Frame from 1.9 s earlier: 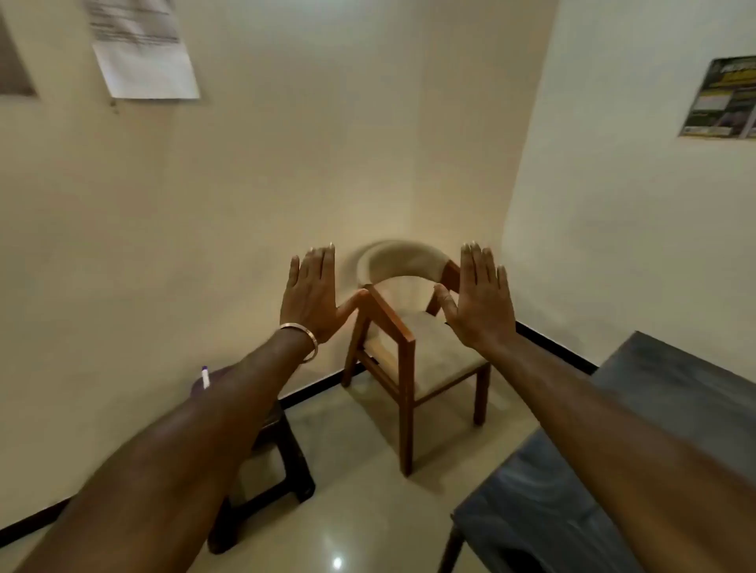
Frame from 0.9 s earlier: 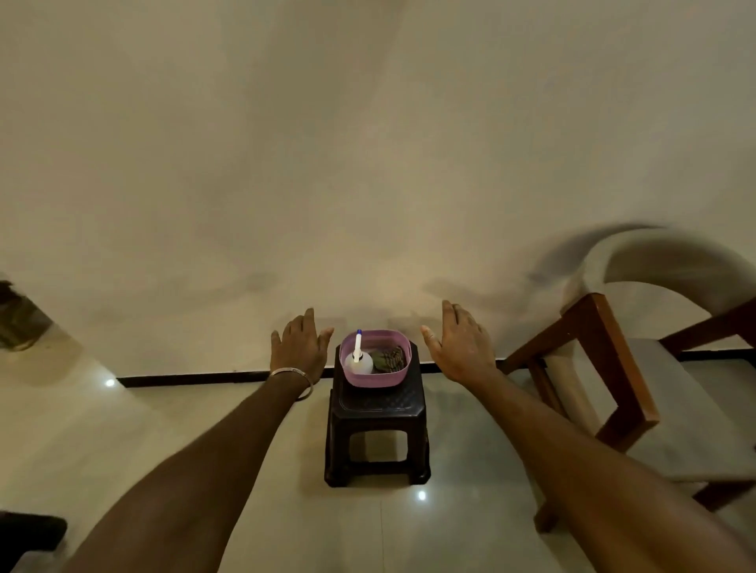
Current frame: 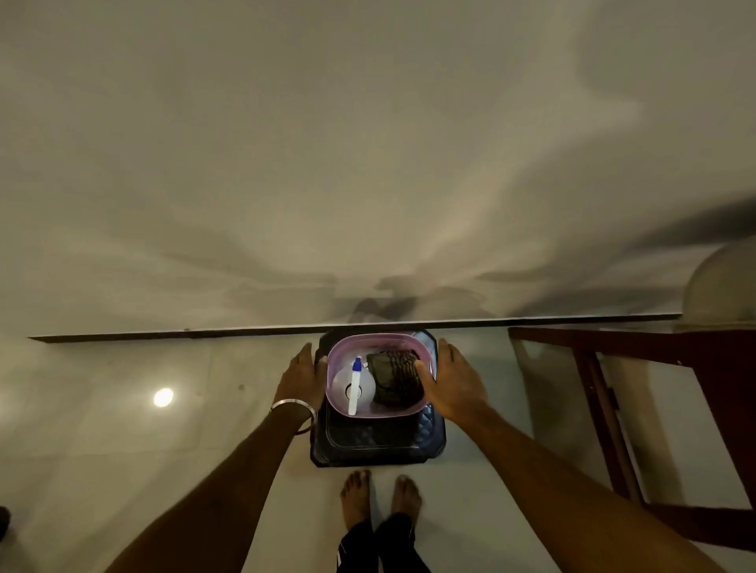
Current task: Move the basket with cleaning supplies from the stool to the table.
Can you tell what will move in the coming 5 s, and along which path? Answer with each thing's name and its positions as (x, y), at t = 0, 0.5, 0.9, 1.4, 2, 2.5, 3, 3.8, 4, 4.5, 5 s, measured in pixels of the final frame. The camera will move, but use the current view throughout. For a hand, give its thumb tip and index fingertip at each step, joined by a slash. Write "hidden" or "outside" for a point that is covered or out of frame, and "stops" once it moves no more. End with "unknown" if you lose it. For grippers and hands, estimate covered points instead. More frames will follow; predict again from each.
pink plastic basket: (378, 376) (377, 374) (377, 373) (400, 355) (481, 380) outside outside hidden hidden hidden hidden
left hand: (323, 357)/(307, 345) (332, 371)/(328, 367) (336, 377)/(328, 368) (339, 347)/(339, 344) (412, 344)/(402, 338) (552, 545)/(549, 488) outside unknown
right hand: (416, 359)/(439, 341) (421, 373)/(429, 366) (422, 374)/(429, 368) (457, 365)/(462, 360) (552, 417)/(555, 402) outside outside unknown

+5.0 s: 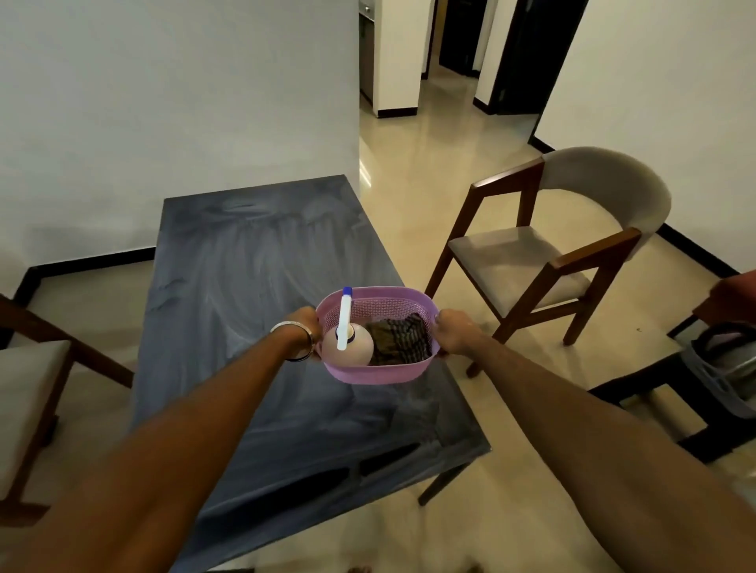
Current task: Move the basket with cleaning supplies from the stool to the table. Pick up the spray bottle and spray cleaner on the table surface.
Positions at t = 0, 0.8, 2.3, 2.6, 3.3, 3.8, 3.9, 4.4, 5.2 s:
pink plastic basket: (377, 334) (381, 286) (271, 279) (258, 286) (240, 292) stops
white spray bottle with blue nozzle: (346, 339) (346, 339) (346, 339) (346, 339) (346, 339) (346, 339) (346, 339) (229, 353) (236, 350)
green checkered cloth: (398, 339) (398, 339) (398, 339) (398, 339) (398, 339) (398, 339) (398, 339) (240, 300) (241, 309)
left hand: (327, 333)/(330, 335) (345, 306)/(342, 307) (284, 292)/(274, 298) (269, 295)/(260, 305) (249, 300)/(242, 310) (232, 296)/(228, 312) (227, 292)/(214, 309) (264, 280)/(223, 291) (251, 282)/(239, 291)
right hand: (427, 327)/(432, 340) (426, 263)/(435, 263) (278, 242)/(285, 240) (264, 250)/(270, 249) (239, 255)/(246, 252) (221, 247)/(223, 245) (213, 240)/(210, 236) (240, 273)/(230, 273) (237, 280)/(225, 280)

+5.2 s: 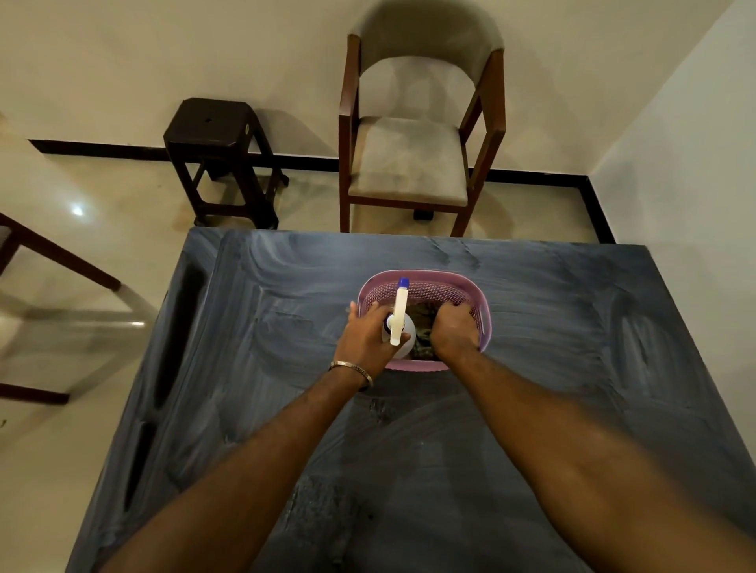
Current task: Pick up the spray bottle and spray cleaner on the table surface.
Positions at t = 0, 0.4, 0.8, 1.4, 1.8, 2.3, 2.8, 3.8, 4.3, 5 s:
white spray bottle with blue nozzle: (398, 328) (401, 330) (402, 329) (401, 328) (402, 324) (403, 308) (427, 363) (417, 395) (414, 374) (382, 383)
green checkered cloth: (426, 331) (427, 330) (425, 330) (431, 332) (462, 309) (526, 298) (594, 278) (598, 284) (582, 300) (585, 291)
left hand: (407, 330)/(396, 315) (407, 329)/(395, 315) (409, 326)/(395, 311) (413, 322)/(387, 279) (416, 316)/(403, 279) (426, 274)/(431, 248) (522, 329)/(527, 332) (541, 379)/(540, 395) (539, 346)/(506, 337) (467, 351)/(453, 349)
right hand: (443, 321)/(450, 308) (445, 318)/(446, 316) (434, 313)/(441, 308) (424, 332)/(420, 320) (467, 314)/(459, 302) (539, 298)/(517, 277) (618, 260)/(579, 250) (625, 260)/(578, 250) (618, 273)/(558, 266) (630, 269)/(572, 253)

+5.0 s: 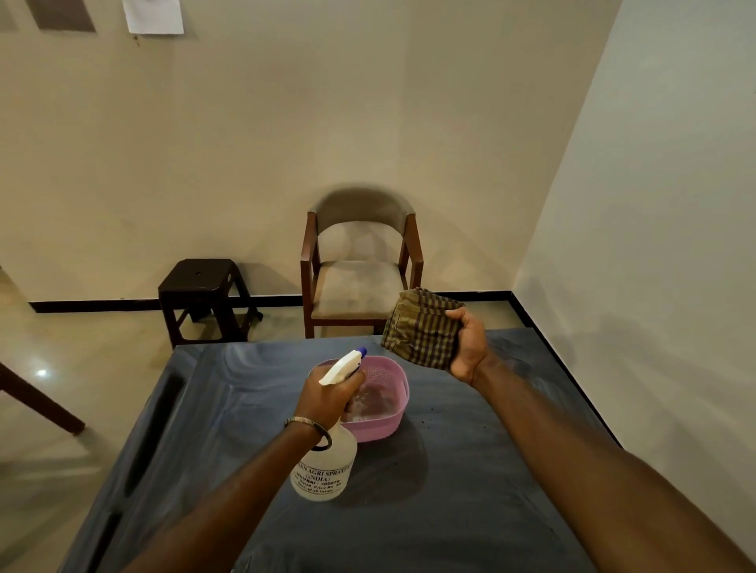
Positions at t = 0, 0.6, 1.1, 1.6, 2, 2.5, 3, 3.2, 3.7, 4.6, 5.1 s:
white spray bottle with blue nozzle: (327, 443) (337, 465) (351, 466) (358, 448) (349, 440) (336, 447) (341, 461) (347, 456) (344, 400) (346, 384) (342, 397)
green checkered cloth: (422, 328) (419, 324) (415, 331) (417, 346) (422, 347) (421, 347) (419, 349) (416, 352) (402, 361) (406, 373) (402, 382)
left hand: (361, 373)/(356, 377) (376, 395)/(375, 400) (391, 394)/(391, 398) (397, 376)/(385, 367) (384, 366)/(380, 371) (370, 375)/(368, 384) (379, 386)/(376, 397) (377, 387)/(380, 397) (354, 349)/(353, 346) (354, 349)/(347, 342) (354, 370)/(339, 360)
right hand: (447, 316)/(421, 313) (443, 312)/(420, 308) (439, 318)/(416, 316) (437, 333)/(412, 334) (442, 333)/(417, 335) (446, 333)/(420, 334) (441, 335)/(416, 337) (439, 337)/(414, 339) (428, 349)/(402, 346) (428, 364)/(407, 360) (424, 373)/(404, 367)

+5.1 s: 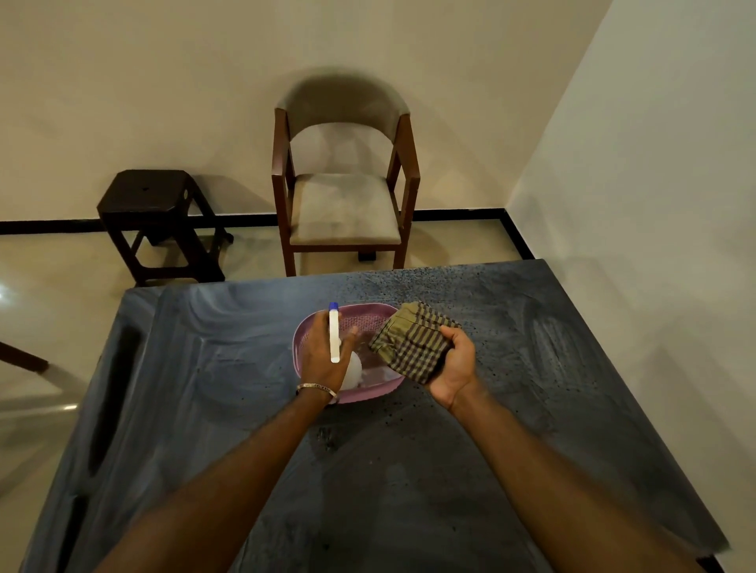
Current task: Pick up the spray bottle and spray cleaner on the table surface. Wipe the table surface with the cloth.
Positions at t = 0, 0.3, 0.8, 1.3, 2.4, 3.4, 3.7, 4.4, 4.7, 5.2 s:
green checkered cloth: (412, 341) (413, 348) (412, 358) (412, 386) (172, 549) outside (97, 524) outside outside outside
left hand: (355, 329)/(334, 316) (361, 342)/(332, 318) (354, 357)/(326, 323) (324, 407)/(297, 367) (45, 532)/(50, 502) outside outside/(6, 540) outside outside/(19, 548) outside/(31, 511)
right hand: (440, 331)/(414, 322) (441, 337)/(415, 329) (440, 347)/(415, 339) (444, 374)/(417, 362) (203, 525)/(160, 521) outside/(42, 572) outside/(79, 513) outside outside outside

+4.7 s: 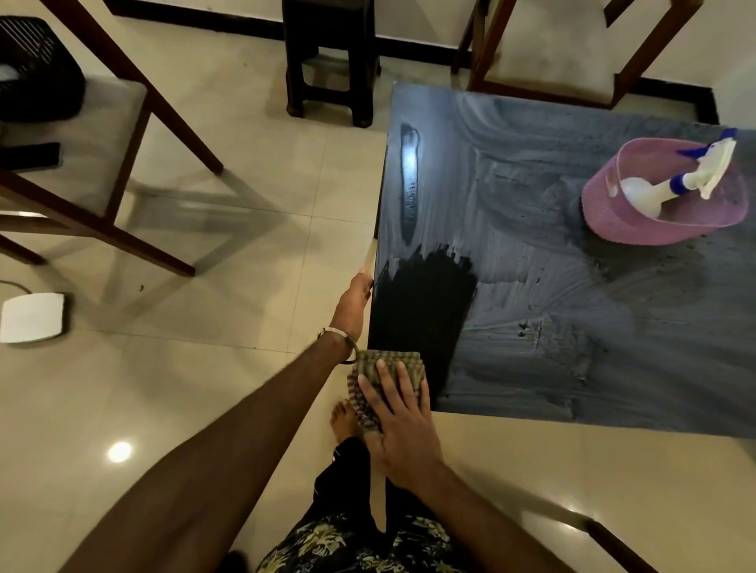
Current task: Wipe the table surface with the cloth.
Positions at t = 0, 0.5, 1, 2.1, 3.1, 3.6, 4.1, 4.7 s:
green checkered cloth: (386, 385) (396, 333) (404, 200) (404, 248) (414, 175) (421, 111) (410, 334) (420, 313)
left hand: (367, 273)/(386, 281) (362, 253)/(374, 260) (359, 213)/(367, 221) (374, 141)/(376, 148) (375, 77)/(377, 108) (375, 100)/(378, 131) (381, 140)/(388, 153) (383, 235)/(380, 249)
right hand: (365, 425)/(365, 376) (382, 373)/(375, 328) (395, 227)/(385, 196) (388, 281)/(383, 242) (399, 202)/(396, 169) (400, 131)/(406, 102) (381, 366)/(383, 334) (394, 351)/(399, 306)

